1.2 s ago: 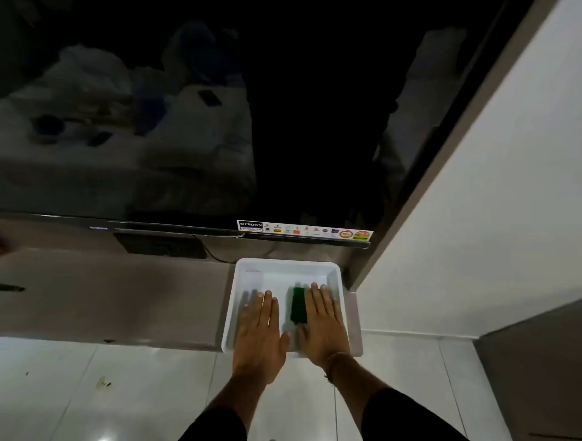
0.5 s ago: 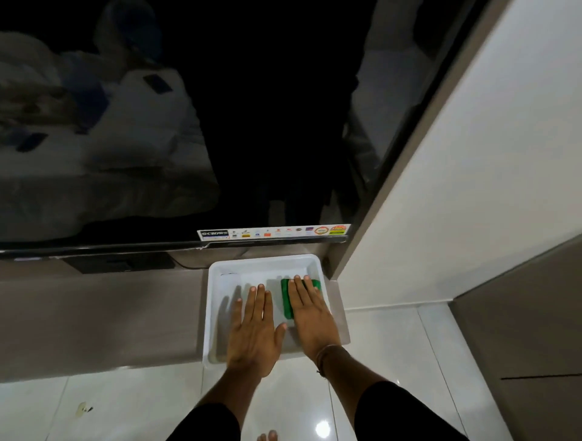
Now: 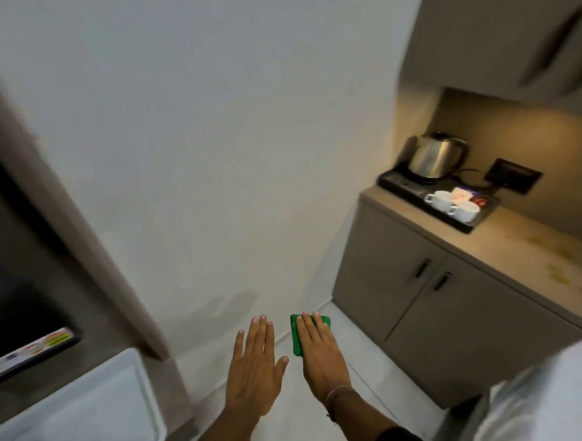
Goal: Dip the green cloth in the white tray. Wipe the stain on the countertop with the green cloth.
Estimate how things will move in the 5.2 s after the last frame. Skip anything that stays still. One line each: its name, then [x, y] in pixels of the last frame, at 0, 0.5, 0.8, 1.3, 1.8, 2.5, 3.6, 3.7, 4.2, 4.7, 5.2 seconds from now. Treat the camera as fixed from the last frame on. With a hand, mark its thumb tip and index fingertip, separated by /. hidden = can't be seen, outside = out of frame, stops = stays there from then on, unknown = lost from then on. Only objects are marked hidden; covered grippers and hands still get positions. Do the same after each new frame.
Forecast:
green cloth: [309, 334] [488, 307] [560, 292] [555, 284] [563, 283] [570, 256] [550, 245] [537, 234] [509, 232] [531, 243] [535, 251]
left hand: [290, 354]/[272, 319] [456, 293]/[441, 265] [502, 266]/[494, 243] [502, 256]/[495, 240] [502, 256]/[495, 240] [504, 255]/[499, 237] [502, 253]/[495, 234] stops
right hand: [314, 346]/[305, 310] [493, 320]/[498, 284] [547, 302]/[564, 275] [545, 294]/[558, 269] [559, 299]/[556, 268] [559, 268]/[559, 247] [551, 253]/[544, 236] [529, 244]/[522, 226] [511, 240]/[503, 221] [530, 259]/[522, 236] [533, 261]/[532, 238]

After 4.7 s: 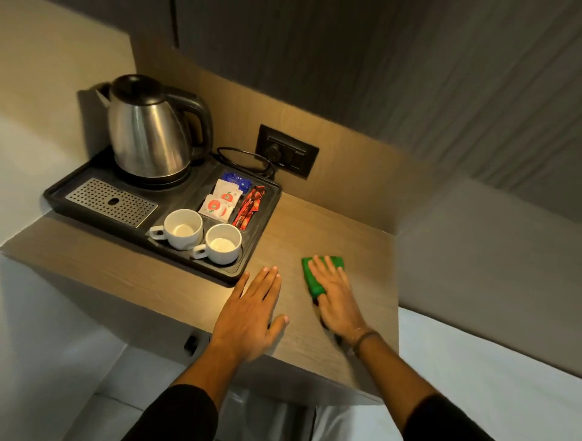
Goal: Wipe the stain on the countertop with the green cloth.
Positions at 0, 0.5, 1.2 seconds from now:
green cloth: [323, 275] [328, 289] [320, 302]
right hand: [324, 303]/[311, 267] [327, 309]/[322, 270] [322, 331]/[316, 289]

